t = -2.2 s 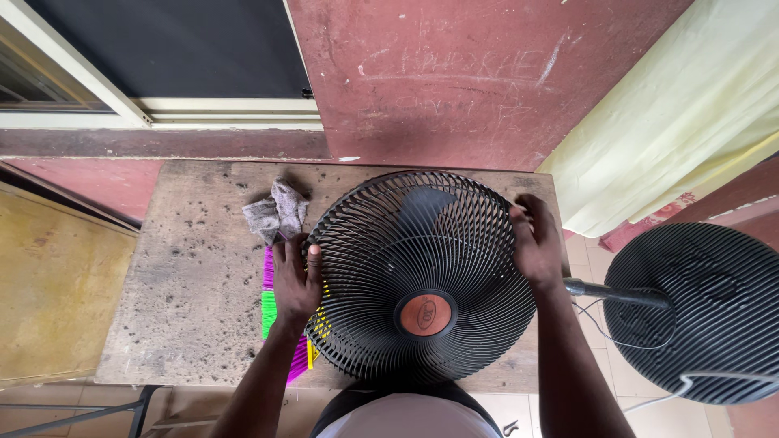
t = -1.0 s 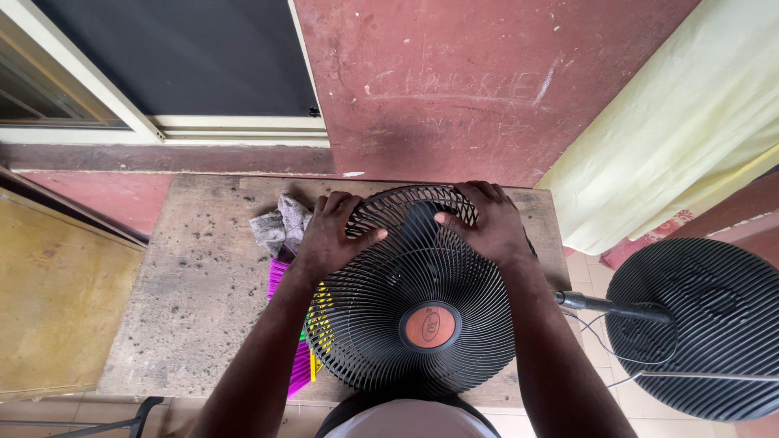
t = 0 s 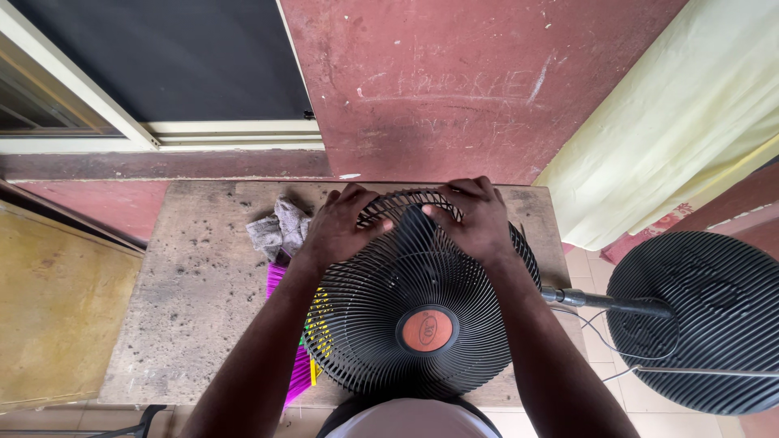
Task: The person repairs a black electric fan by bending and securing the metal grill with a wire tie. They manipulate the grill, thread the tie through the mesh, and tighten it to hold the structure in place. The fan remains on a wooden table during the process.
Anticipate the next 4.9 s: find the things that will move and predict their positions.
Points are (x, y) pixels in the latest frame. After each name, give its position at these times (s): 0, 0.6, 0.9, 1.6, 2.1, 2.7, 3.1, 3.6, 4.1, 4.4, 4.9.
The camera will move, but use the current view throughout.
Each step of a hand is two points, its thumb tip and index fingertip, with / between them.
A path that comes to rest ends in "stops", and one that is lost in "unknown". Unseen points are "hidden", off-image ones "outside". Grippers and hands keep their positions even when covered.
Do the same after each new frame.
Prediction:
black standing fan with wire grill: (421, 292) (421, 290) (420, 288) (410, 287) (415, 290) (405, 277) stops
small black-handled screwdriver: hidden hidden hidden (569, 355) (569, 355) (569, 355) (588, 362) (600, 365) (638, 384) (639, 349) (504, 255)
left hand: (394, 228)/(377, 197) (396, 223)/(372, 192) (404, 222)/(373, 192) (404, 223)/(367, 194) (418, 224)/(379, 194) (536, 302)/(541, 290) (596, 360)/(598, 352) (595, 358)/(596, 355) (597, 364)/(599, 357) (634, 354)/(635, 345) (460, 244)/(461, 241)
right hand: (424, 212)/(440, 191) (433, 219)/(456, 185) (448, 215)/(472, 186) (536, 260)/(524, 274) (545, 266)/(527, 276) (618, 350)/(619, 345) (592, 371)/(599, 366) (603, 370)/(609, 374) (642, 387)/(646, 391) (645, 355)/(647, 348) (514, 261)/(509, 248)

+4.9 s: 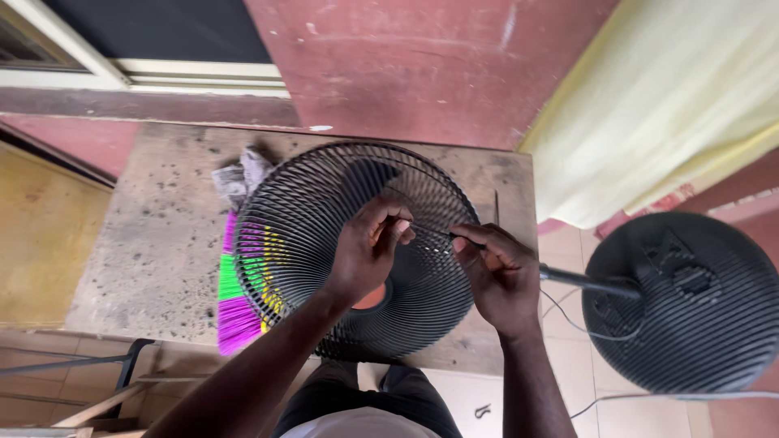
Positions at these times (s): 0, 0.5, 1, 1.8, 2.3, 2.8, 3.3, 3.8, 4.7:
small black-handled screwdriver: (453, 237) (344, 207) (345, 209) (341, 214) (337, 213) (342, 191) (338, 189) (341, 189) (340, 183)
left hand: (404, 224)/(405, 220) (284, 197)/(283, 191) (282, 196)/(283, 191) (285, 204)/(289, 194) (283, 204)/(290, 194) (297, 175)/(303, 176) (306, 164)/(317, 165) (300, 162)/(314, 165) (310, 163)/(321, 167)
right hand: (457, 245)/(453, 231) (328, 213)/(325, 197) (329, 213)/(325, 197) (322, 222)/(323, 207) (318, 218)/(320, 207) (324, 191)/(323, 185) (318, 190)/(328, 193) (322, 190)/(317, 200) (318, 181)/(326, 185)

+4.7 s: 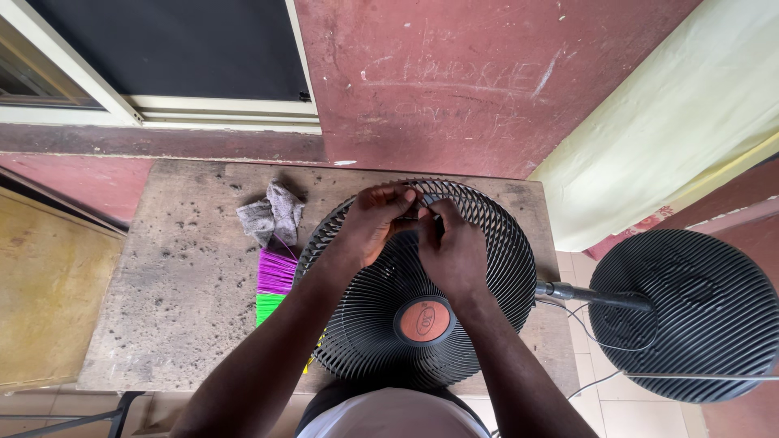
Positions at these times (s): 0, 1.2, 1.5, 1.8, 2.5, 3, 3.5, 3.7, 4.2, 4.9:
small black-handled screwdriver: (430, 212) (441, 205) (434, 195) (438, 196) (453, 183) (457, 187) (456, 186) (455, 187) (453, 190) (450, 176)
left hand: (410, 193)/(418, 197) (406, 191)/(409, 196) (402, 185)/(403, 178) (418, 194)/(425, 190) (413, 184)/(415, 178) (412, 185)/(415, 177) (413, 182)/(417, 178) stops
right hand: (424, 212)/(429, 215) (432, 208)/(434, 195) (430, 199)/(431, 191) (428, 199)/(425, 191) (463, 192)/(457, 188) (462, 196)/(457, 195) (460, 195)/(453, 195) (459, 194)/(452, 195) (458, 196)/(451, 197) (445, 189)/(446, 185)

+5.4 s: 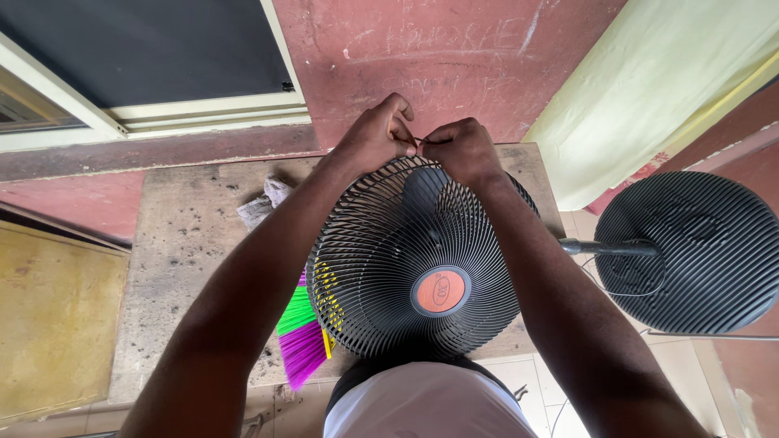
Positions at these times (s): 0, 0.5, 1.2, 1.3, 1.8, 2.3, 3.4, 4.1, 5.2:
black standing fan with wire grill: (424, 258) (428, 254) (427, 245) (427, 244) (431, 241) (435, 242) (436, 249) (433, 250) (440, 246)
small black-handled screwdriver: (427, 141) (438, 137) (427, 134) (426, 132) (422, 132) (425, 133) (432, 128) (436, 124) (450, 133)
left hand: (413, 151)/(410, 127) (424, 142)/(413, 112) (413, 145)/(412, 140) (413, 143)/(412, 139) (411, 138)/(413, 136) (418, 142)/(414, 139) (421, 136)/(421, 134) (421, 141)/(423, 137) (421, 143)/(425, 138)
right hand: (421, 151)/(423, 146) (430, 147)/(433, 142) (432, 143)/(431, 138) (432, 143)/(432, 138) (432, 142)/(429, 136) (436, 144)/(432, 137) (432, 142)/(432, 133) (431, 140)/(432, 140) (453, 140)/(454, 141)

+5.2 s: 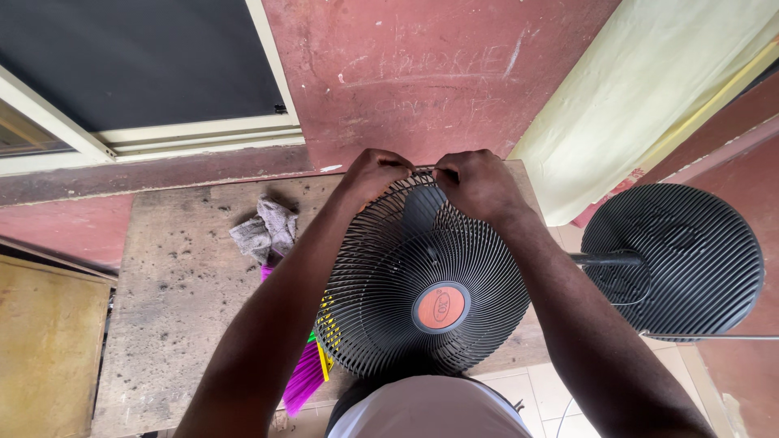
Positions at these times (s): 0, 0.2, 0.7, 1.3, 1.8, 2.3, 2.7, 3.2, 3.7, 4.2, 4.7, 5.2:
small black-handled screwdriver: (435, 168) (432, 168) (430, 168) (426, 173) (419, 177) (428, 185) (430, 182) (434, 188) (437, 193) (442, 198) (448, 203) (449, 211)
left hand: (408, 174)/(411, 170) (409, 172)/(411, 169) (410, 172)/(413, 169) (412, 173)/(412, 170) (412, 176)/(411, 172) (412, 174)/(411, 171) (417, 176)/(416, 172) (420, 176)/(419, 173) (422, 180)/(425, 175) (434, 202)/(439, 184) (435, 207)/(437, 191) (432, 216)/(413, 185)
right hand: (438, 175)/(438, 175) (432, 175)/(433, 175) (432, 176)/(439, 183) (437, 183)/(441, 191) (423, 189)/(429, 192) (431, 191)/(444, 192) (429, 181)/(442, 190) (442, 183)/(444, 203) (436, 208)/(432, 210) (457, 174)/(444, 199) (445, 209)/(454, 204) (449, 218)/(452, 215)

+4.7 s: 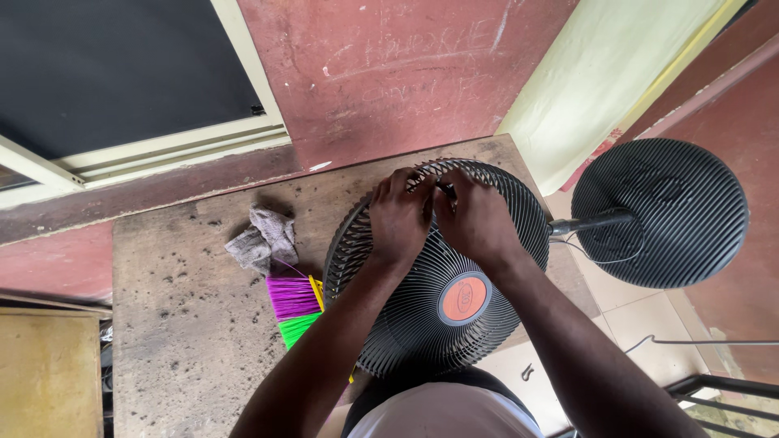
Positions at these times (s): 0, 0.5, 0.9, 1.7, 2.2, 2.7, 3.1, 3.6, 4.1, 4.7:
small black-handled screwdriver: (442, 187) (444, 195) (452, 206) (455, 198) (454, 206) (448, 206) (458, 210) (464, 204) (460, 205) (459, 199)
left hand: (429, 194)/(429, 178) (427, 203)/(404, 175) (432, 217)/(408, 181) (430, 221)/(412, 186) (428, 224)/(412, 187) (433, 223)/(398, 183) (424, 224)/(393, 183) (422, 218)/(396, 185) stops
right hand: (440, 194)/(448, 188) (445, 202)/(447, 198) (454, 210)/(457, 218) (452, 199)/(453, 183) (453, 203)/(465, 218) (444, 212)/(449, 199) (451, 218)/(460, 209) (460, 207)/(468, 197) (457, 208)/(470, 213) (459, 197)/(472, 209)

